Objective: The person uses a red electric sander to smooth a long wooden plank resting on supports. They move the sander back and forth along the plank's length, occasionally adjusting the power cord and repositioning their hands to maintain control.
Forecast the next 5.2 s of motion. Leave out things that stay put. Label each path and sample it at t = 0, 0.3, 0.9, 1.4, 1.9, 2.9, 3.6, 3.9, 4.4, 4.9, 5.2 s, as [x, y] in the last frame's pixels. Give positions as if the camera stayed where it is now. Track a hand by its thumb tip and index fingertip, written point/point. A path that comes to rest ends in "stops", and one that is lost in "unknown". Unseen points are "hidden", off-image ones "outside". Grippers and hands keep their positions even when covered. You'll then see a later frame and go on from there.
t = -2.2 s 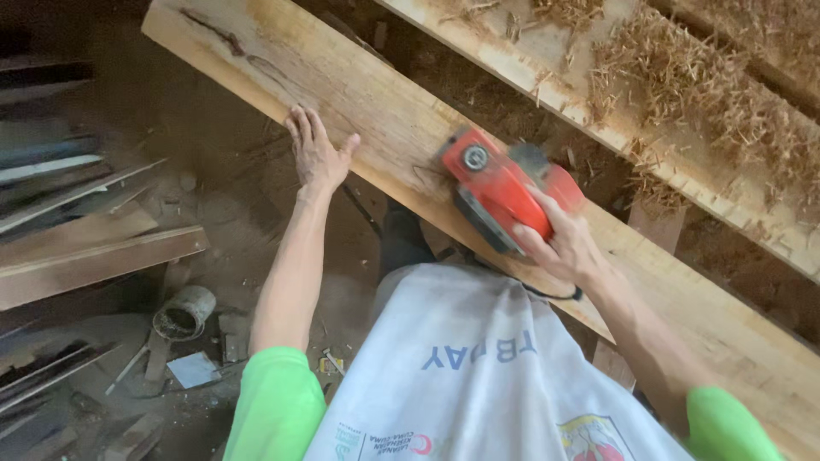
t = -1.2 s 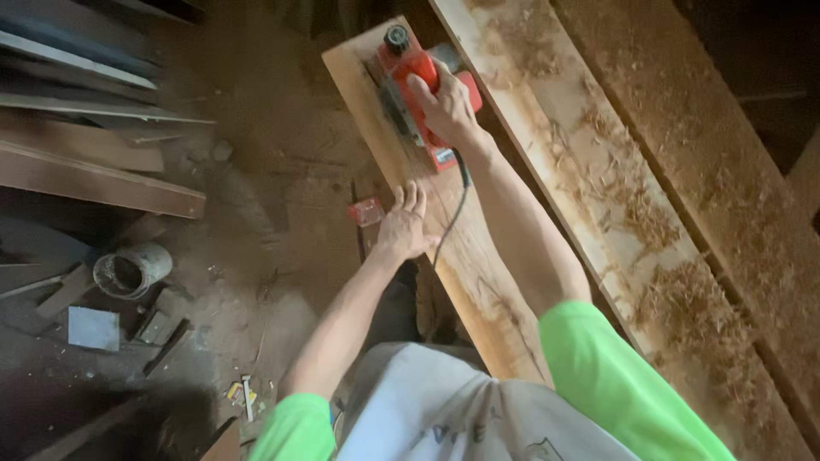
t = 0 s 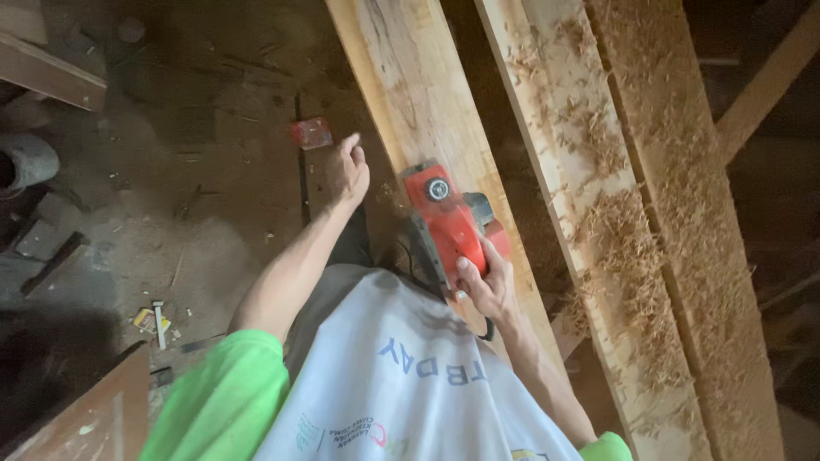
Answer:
red electric planer with black cord: [451, 233] [403, 127] [447, 107] [521, 315] [509, 219] outside [415, 165] [374, 77] outside outside [475, 69]
left hand: [358, 147]/[357, 135] [348, 152]/[345, 140] [378, 111]/[361, 89] [381, 117]/[357, 88] [385, 123]/[367, 105] [380, 121]/[368, 108] [348, 141]/[343, 134] [347, 143]/[344, 133] [351, 88]/[344, 83] [347, 65]/[330, 50] [383, 97]/[376, 52]
right hand: [461, 259]/[465, 232] [419, 141]/[423, 117] [459, 113]/[471, 81] [529, 358]/[538, 327] [514, 242]/[527, 210] outside [427, 182]/[433, 154] [384, 80]/[392, 51] outside outside [474, 81]/[497, 55]

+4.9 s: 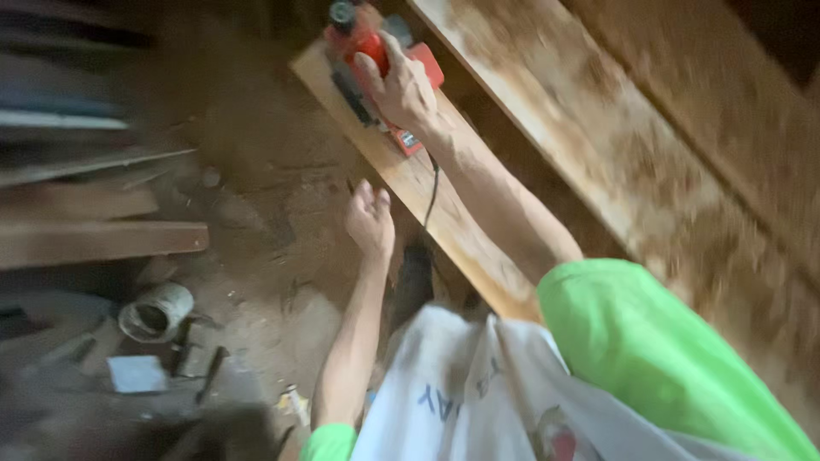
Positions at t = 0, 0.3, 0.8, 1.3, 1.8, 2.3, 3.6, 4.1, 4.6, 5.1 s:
red electric planer with black cord: [374, 70] [500, 188] [591, 293] [433, 106] [367, 15] hidden [568, 310] [612, 410] [486, 280] [529, 334]
left hand: [383, 193]/[365, 184] [422, 206]/[404, 172] [457, 219]/[415, 177] [456, 219]/[420, 182] [434, 208]/[419, 182] [464, 242]/[425, 196] [459, 256]/[430, 233] [448, 256]/[437, 241] [418, 271]/[417, 248] [419, 282]/[412, 266]
right hand: [360, 57]/[376, 26] [502, 202]/[517, 165] [602, 323]/[610, 285] [438, 100]/[437, 77] outside unknown

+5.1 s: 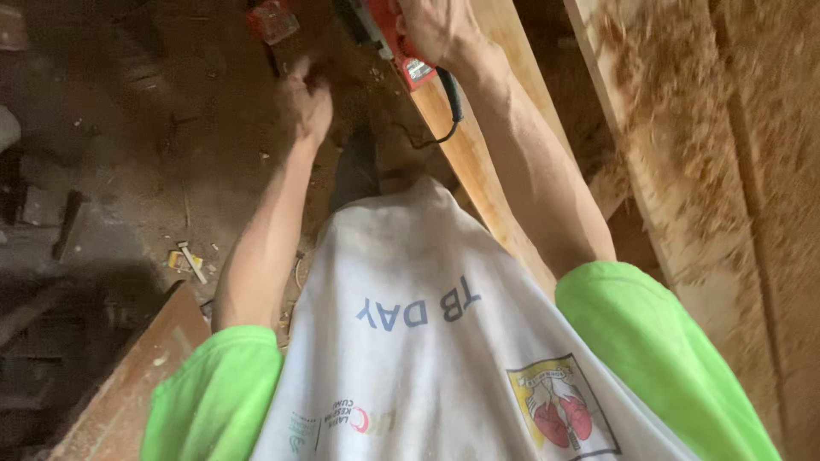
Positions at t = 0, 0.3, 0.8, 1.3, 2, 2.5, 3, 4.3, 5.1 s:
red electric planer with black cord: [453, 106] [477, 154] [554, 267] [472, 119] [530, 283] [447, 64] [603, 246] [603, 349] outside
left hand: [323, 82]/[314, 59] [363, 86]/[358, 60] [402, 99]/[392, 70] [370, 106]/[360, 77] [391, 155]/[384, 139] [361, 135]/[352, 118] [480, 145]/[442, 78] unknown

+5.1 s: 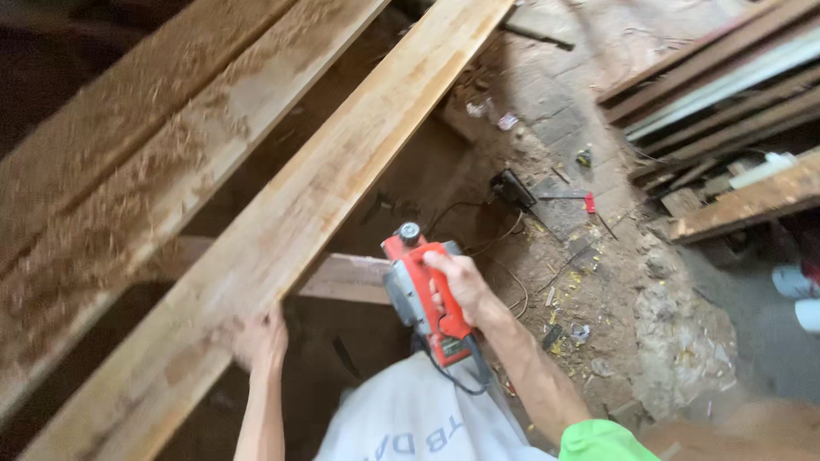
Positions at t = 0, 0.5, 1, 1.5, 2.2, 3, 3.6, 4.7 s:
red electric planer with black cord: [425, 291] [497, 213] [484, 165] [407, 99] [367, 92] [248, 212] [383, 94] [287, 231]
right hand: [431, 255]/[419, 267] [496, 187]/[491, 202] [488, 137]/[483, 157] [413, 95]/[420, 104] [381, 86]/[379, 82] [236, 212]/[220, 215] [389, 76]/[377, 90] [260, 239]/[255, 245]

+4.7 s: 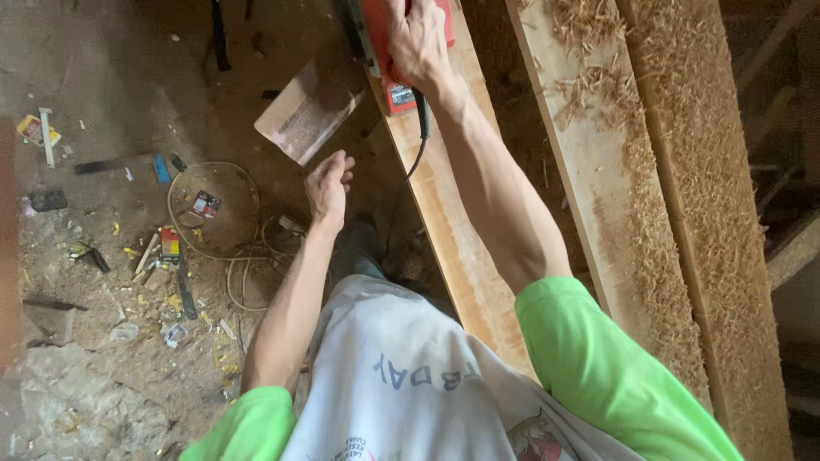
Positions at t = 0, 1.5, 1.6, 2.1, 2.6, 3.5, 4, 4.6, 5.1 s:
red electric planer with black cord: [395, 41] [440, 118] [453, 137] [547, 365] [536, 266] [464, 171] [514, 396] [439, 198] [472, 189]
left hand: [341, 155]/[346, 152] [353, 167]/[353, 157] [366, 166]/[361, 152] [457, 215]/[429, 159] [452, 220]/[434, 165] [394, 211]/[395, 197] [402, 284]/[404, 273] [383, 268]/[381, 255] [400, 248]/[394, 232]
right hand: outside [436, 115]/[461, 81] [451, 138]/[477, 107] [547, 395]/[568, 367] [541, 282]/[557, 253] [474, 163]/[469, 136] [529, 427]/[526, 385] [437, 194]/[450, 164] [470, 186]/[493, 160]

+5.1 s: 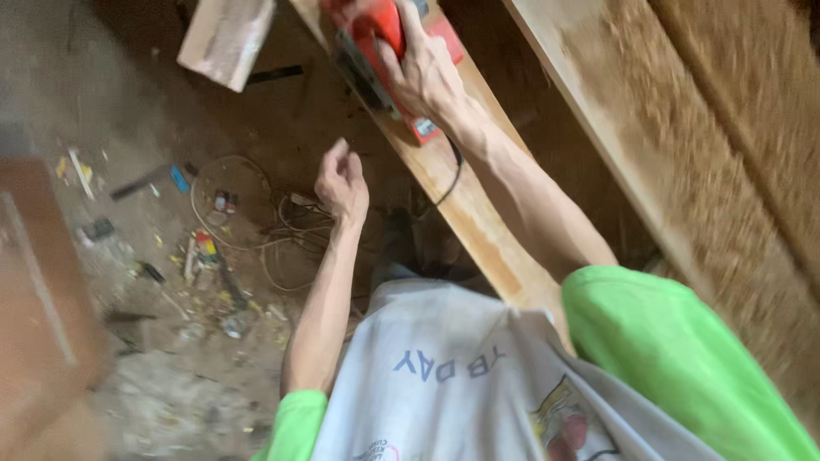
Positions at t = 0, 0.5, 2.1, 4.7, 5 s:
red electric planer with black cord: [387, 49] [603, 307] [447, 27] hidden [504, 210]
left hand: [354, 155]/[345, 141] [455, 146]/[423, 113] [441, 146]/[422, 120] [346, 138]/[343, 123] [407, 167]/[410, 154]
right hand: [383, 45]/[396, 3] [604, 333]/[628, 300] [456, 11]/[450, 20] unknown

